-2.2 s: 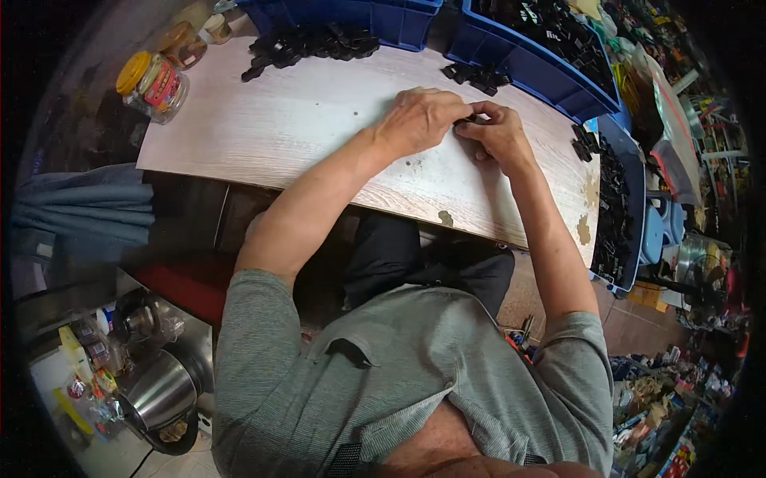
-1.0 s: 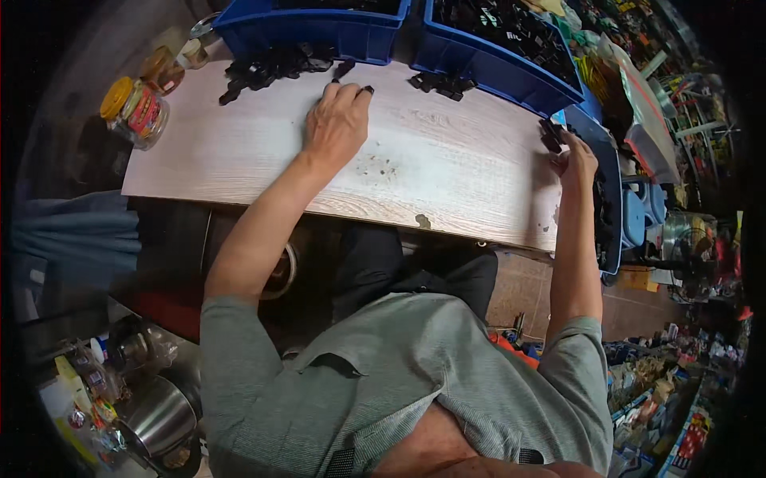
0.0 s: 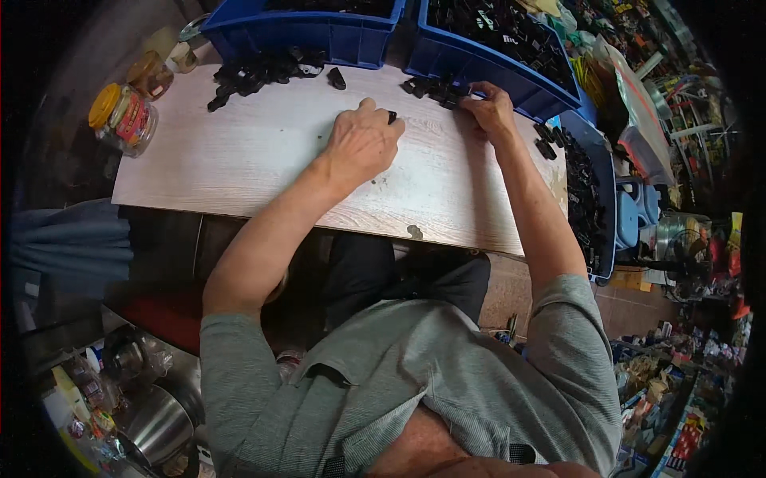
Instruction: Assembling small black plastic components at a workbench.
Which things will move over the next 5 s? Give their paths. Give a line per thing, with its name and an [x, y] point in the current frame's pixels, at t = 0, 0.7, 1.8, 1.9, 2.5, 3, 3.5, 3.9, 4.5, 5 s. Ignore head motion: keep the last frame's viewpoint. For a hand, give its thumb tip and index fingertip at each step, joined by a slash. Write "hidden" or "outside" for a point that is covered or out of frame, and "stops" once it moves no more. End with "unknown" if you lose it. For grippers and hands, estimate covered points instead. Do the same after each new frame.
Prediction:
black plastic lever piece: [390, 117] [391, 109] [450, 144] [451, 145] hidden hidden hidden hidden hidden hidden
black plastic clip housing: [462, 92] [464, 121] [456, 144] [457, 143] [534, 127] hidden hidden hidden hidden hidden
black plastic lever piece: hidden hidden [355, 125] [355, 125] [369, 117] [381, 111] [395, 111] [391, 111] [400, 113] [393, 110]
left hand: [383, 136]/[391, 129] [378, 107]/[370, 109] [431, 146]/[449, 135] [429, 148]/[446, 135] [360, 127]/[365, 113] [378, 122]/[371, 105] [385, 113]/[387, 110] [384, 112]/[380, 112] [391, 116]/[388, 109] [382, 110]/[381, 100]
right hand: [461, 98]/[467, 84] [462, 126]/[471, 120] [437, 152]/[441, 142] [436, 152]/[441, 141] [531, 130]/[533, 130] [480, 108]/[491, 105] [441, 92]/[449, 91] [441, 98]/[451, 100] [438, 89]/[449, 94] [450, 103]/[451, 106]

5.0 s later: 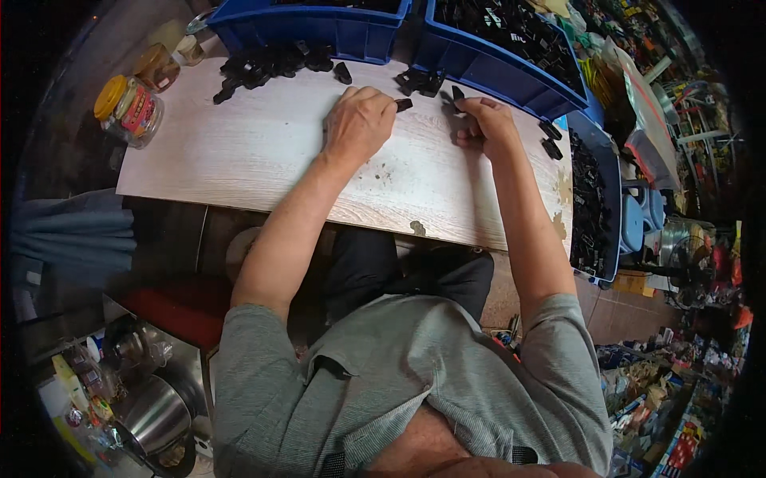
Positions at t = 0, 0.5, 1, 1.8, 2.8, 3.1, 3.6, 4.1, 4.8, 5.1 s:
assembled black plastic clip: [549, 129] [549, 129] [549, 129] [549, 129] [576, 163] hidden hidden hidden hidden hidden
black plastic lever piece: [402, 105] [428, 109] [427, 132] [423, 141] hidden hidden hidden hidden hidden hidden
black plastic clip housing: [458, 97] [437, 117] [434, 132] [429, 139] hidden hidden hidden hidden hidden hidden
black plastic lever piece: [343, 74] [343, 74] [343, 74] [343, 74] [343, 74] [343, 74] [351, 79] [368, 87] [354, 90] [367, 102]
black plastic clip housing: hidden hidden hidden hidden hidden hidden hidden [435, 86] [440, 140] [436, 139]
left hand: [391, 105]/[390, 96] [422, 112]/[425, 102] [418, 133]/[424, 121] [410, 142]/[425, 131] [393, 138]/[397, 113] [361, 94]/[355, 75] [346, 82]/[342, 77] [361, 91]/[361, 85] [350, 89]/[347, 77] [362, 102]/[368, 95]
right hand: [460, 100]/[461, 104] [438, 125]/[440, 133] [421, 139]/[431, 129] [417, 148]/[423, 133] [580, 155]/[580, 160] [558, 137]/[556, 140] [466, 104]/[473, 113] [436, 75]/[446, 83] [448, 129]/[457, 118] [437, 138]/[445, 125]

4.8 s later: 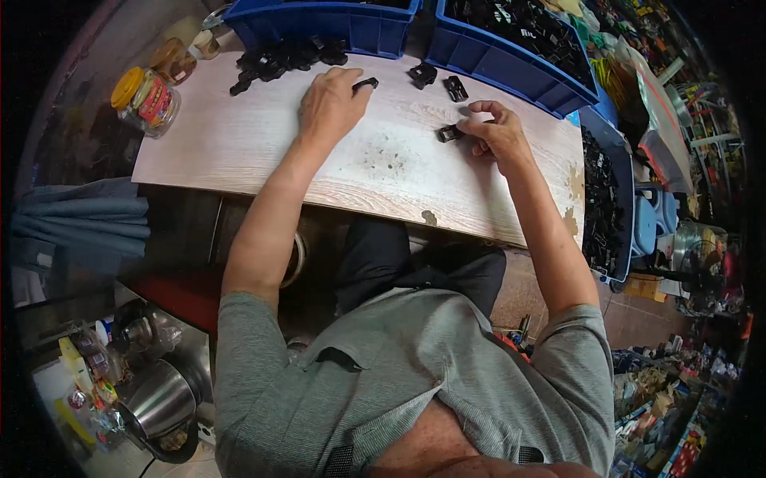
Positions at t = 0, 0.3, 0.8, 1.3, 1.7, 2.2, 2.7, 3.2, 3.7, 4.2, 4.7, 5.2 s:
black plastic lever piece: [365, 84] [378, 96] [399, 118] [448, 134] [452, 134] [455, 137] [458, 140] [457, 137] [459, 136] [458, 135] hidden hidden
black plastic clip housing: [450, 133] [446, 132] [449, 129] [456, 136] [459, 135] [463, 138] [467, 141] [466, 137] [471, 136] [468, 136] [446, 133] [447, 130]
left hand: [362, 83]/[359, 71] [374, 96]/[379, 89] [386, 118]/[386, 113] [437, 135]/[446, 124] [443, 137]/[454, 127] [443, 141]/[458, 132] [450, 143]/[461, 135] [448, 141]/[458, 130] [449, 141]/[452, 134] [440, 143]/[452, 138] [267, 67]/[257, 53] [293, 77]/[294, 64]
right hand: [458, 122]/[467, 112] [447, 131]/[455, 118] [445, 142]/[451, 129] [443, 145]/[447, 134] [444, 144]/[447, 136] [446, 146]/[449, 138] [449, 148]/[452, 141] [450, 145]/[452, 138] [452, 147]/[454, 138] [448, 145]/[452, 136] [447, 142]/[453, 132] [445, 138]/[453, 134]

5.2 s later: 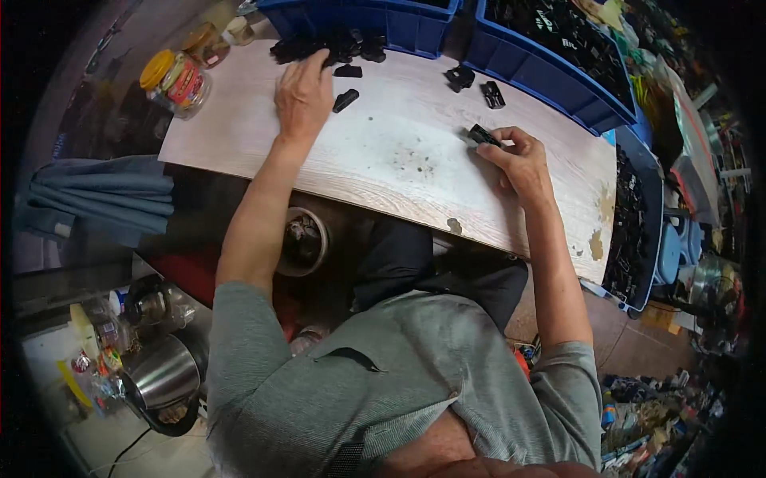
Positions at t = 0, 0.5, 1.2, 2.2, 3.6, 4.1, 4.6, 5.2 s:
black plastic clip housing: [483, 136] [575, 132] hidden hidden hidden hidden hidden hidden
black plastic clip housing: [492, 94] [492, 94] [492, 94] [474, 106] [487, 111] [459, 122] [611, 150] hidden
black plastic lever piece: [346, 100] [376, 102] [416, 107] [429, 111] [479, 112] hidden hidden hidden
black plastic lever piece: [348, 72] [348, 72] [348, 72] [348, 72] [348, 72] [348, 72] [360, 89] [388, 102]
left hand: [330, 68]/[331, 54] [383, 99]/[381, 87] [406, 102]/[405, 96] [413, 115]/[419, 105] [461, 114]/[467, 113] [427, 109]/[430, 99] [346, 84]/[346, 83] [378, 100]/[384, 87]
right hand: [481, 145]/[490, 141] [578, 137]/[575, 140] [517, 99]/[525, 108] [485, 124]/[482, 100] [472, 124]/[475, 109] [466, 131]/[473, 122] [612, 143]/[608, 146] [471, 88]/[482, 96]

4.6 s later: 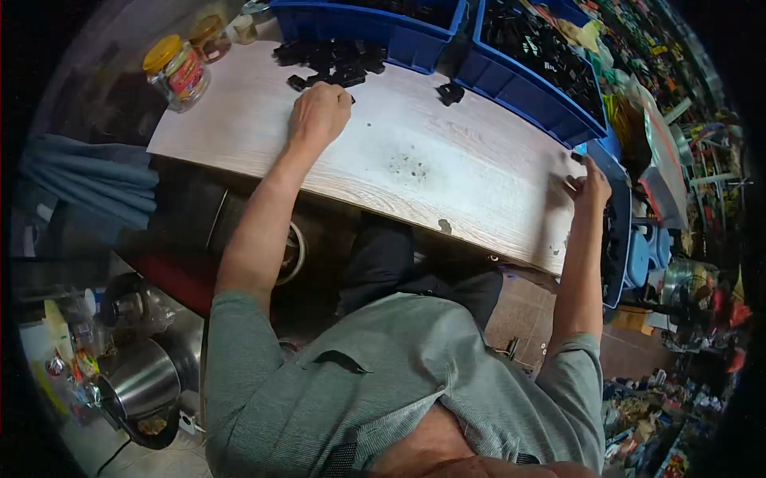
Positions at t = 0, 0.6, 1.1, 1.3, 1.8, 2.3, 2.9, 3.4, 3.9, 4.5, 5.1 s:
black plastic lever piece: [351, 99] [378, 112] [380, 112] [388, 113] [394, 121] [407, 114] [446, 132] [451, 136] hidden hidden hidden
black plastic clip housing: [452, 92] [452, 92] [452, 92] [451, 90] [445, 112] [449, 119] [452, 133] [456, 136] [460, 134] hidden hidden
black plastic lever piece: hidden hidden hidden hidden hidden hidden hidden hidden hidden [365, 120] [396, 115]
left hand: [339, 94]/[337, 93] [369, 111]/[374, 99] [381, 115]/[373, 104] [385, 117]/[378, 107] [384, 127]/[384, 112] [397, 119]/[403, 108] [435, 133]/[447, 126] [435, 139]/[451, 131] [330, 89]/[348, 70] [352, 122]/[361, 111] [385, 119]/[389, 111]
right hand: [580, 152]/[575, 155] [452, 104]/[462, 111] [449, 100]/[455, 97] [450, 99]/[458, 88] [441, 123]/[454, 117] [445, 129]/[453, 119] [441, 143]/[445, 134] [441, 144]/[445, 135] [456, 145]/[462, 140] [579, 158]/[581, 158] [444, 98]/[453, 78]

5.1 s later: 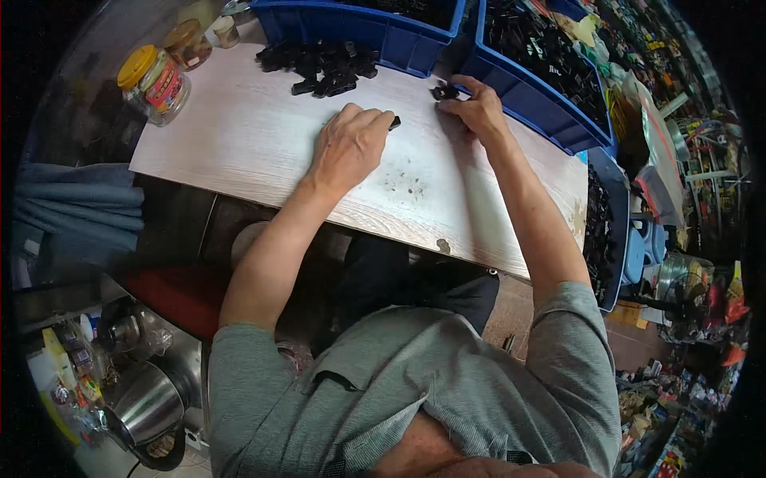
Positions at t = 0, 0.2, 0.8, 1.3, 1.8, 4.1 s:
black plastic clip housing: [446, 92] [443, 93] [455, 158] [448, 157] [461, 157] hidden
black plastic lever piece: [394, 122] [395, 121] [383, 121] [391, 120] [444, 148] hidden
left hand: [382, 127]/[387, 118] [383, 130]/[387, 114] [436, 151]/[434, 139] [380, 125]/[383, 114] [430, 144]/[446, 137] [543, 50]/[540, 8]
right hand: [445, 101]/[454, 79] [442, 99]/[452, 88] [449, 137]/[449, 150] [440, 152]/[446, 139] [440, 158]/[444, 145] [573, 169]/[572, 173]

